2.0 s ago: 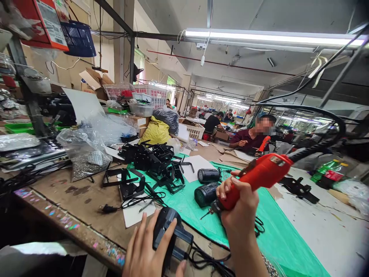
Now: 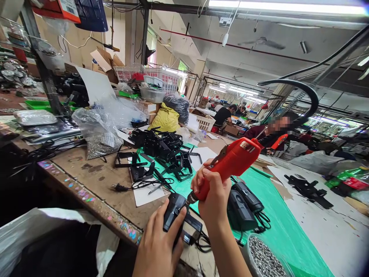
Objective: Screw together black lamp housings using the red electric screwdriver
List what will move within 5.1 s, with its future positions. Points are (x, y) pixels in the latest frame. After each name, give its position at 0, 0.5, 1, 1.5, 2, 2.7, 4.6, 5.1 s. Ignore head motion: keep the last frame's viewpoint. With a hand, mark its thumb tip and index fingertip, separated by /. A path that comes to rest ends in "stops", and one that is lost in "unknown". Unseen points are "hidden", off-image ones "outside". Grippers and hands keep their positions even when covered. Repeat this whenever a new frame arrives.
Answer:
red electric screwdriver: (227, 167) (226, 166) (216, 164) (223, 167) (262, 159) (313, 183) hidden (260, 167)
left hand: (176, 232)/(186, 210) (175, 233)/(187, 210) (175, 231)/(188, 212) (174, 232)/(189, 210) (175, 232)/(176, 204) (171, 228)/(168, 207) (172, 230)/(180, 213) (173, 230)/(181, 213)
right hand: (203, 169)/(206, 166) (203, 169)/(205, 166) (192, 171)/(196, 169) (195, 174)/(199, 170) (228, 175)/(260, 174) (187, 212)/(183, 209) unknown

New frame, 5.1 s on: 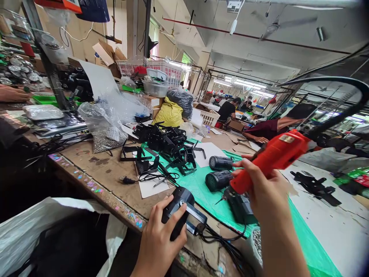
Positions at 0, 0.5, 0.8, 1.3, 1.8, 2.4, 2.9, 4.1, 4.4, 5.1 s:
red electric screwdriver: (268, 162) (246, 160) (238, 162) (238, 159) (229, 158) (229, 160) (216, 157) (368, 179) stops
black lamp housing with bracket: (179, 211) (178, 210) (178, 210) (178, 210) (178, 210) (178, 210) (178, 211) (170, 207) (186, 227) (190, 220)
left hand: (177, 221)/(185, 206) (177, 221)/(185, 205) (177, 222)/(186, 205) (176, 222)/(186, 206) (176, 222)/(186, 206) (176, 221)/(185, 206) (177, 222)/(187, 207) (182, 216)/(159, 181) (188, 239)/(180, 190) (186, 239)/(189, 196)
right hand: (244, 159)/(246, 156) (220, 162)/(220, 161) (213, 163)/(214, 161) (213, 162)/(213, 160) (205, 160)/(206, 160) (204, 161)/(206, 161) (197, 160)/(197, 162) (191, 245)/(185, 237) (205, 244)/(207, 258) (204, 224)/(209, 245)

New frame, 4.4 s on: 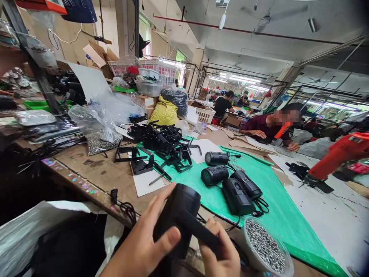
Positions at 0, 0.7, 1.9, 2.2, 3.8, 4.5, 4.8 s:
red electric screwdriver: (337, 158) (337, 158) (337, 158) (337, 158) (337, 158) (261, 173) (268, 174)
black lamp housing with bracket: (178, 219) (185, 214) (185, 213) (191, 212) (189, 209) stops
small silver screw: hidden hidden hidden hidden (192, 229) (187, 221) (187, 222)
left hand: (178, 230)/(172, 185) (182, 232)/(183, 191) (188, 233)/(181, 194) (193, 233)/(186, 195) (188, 222)/(191, 236) (184, 221)/(186, 229) (184, 221)/(186, 230)
right hand: (197, 234)/(200, 247) (197, 216)/(204, 236) (260, 234)/(259, 239) (262, 230)/(260, 233) (296, 160)/(286, 159) (226, 179)/(224, 170) (228, 182)/(226, 172)

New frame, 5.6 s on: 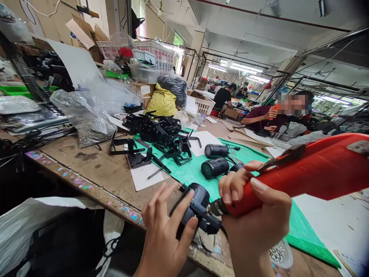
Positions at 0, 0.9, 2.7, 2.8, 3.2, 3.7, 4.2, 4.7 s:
red electric screwdriver: (294, 175) (266, 155) (300, 152) stops
black lamp housing with bracket: (193, 208) (192, 209) hidden (74, 249) hidden hidden hidden hidden
black U-shaped bracket: (140, 157) (140, 157) (140, 157) (140, 157) (143, 157) (144, 162) (203, 204) (204, 218)
right hand: (251, 181)/(250, 169) (220, 166)/(223, 161) (195, 196)/(197, 190) (190, 198)/(191, 193) (179, 214)/(175, 210) (182, 215)/(180, 204) (203, 215)/(201, 206) (207, 225)/(204, 220)

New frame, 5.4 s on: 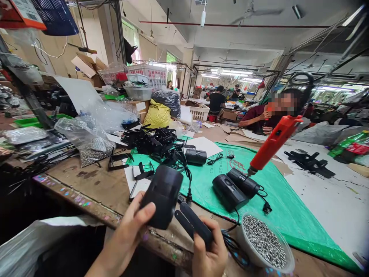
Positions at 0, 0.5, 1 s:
black lamp housing: (163, 196) (170, 234) (175, 229)
black U-shaped bracket: (194, 222) (183, 229) (190, 221)
left hand: (154, 198)/(155, 194) (172, 243)/(162, 220) (178, 236)/(164, 199)
right hand: (196, 226)/(196, 223) (184, 232)/(187, 237) (188, 216)/(195, 225)

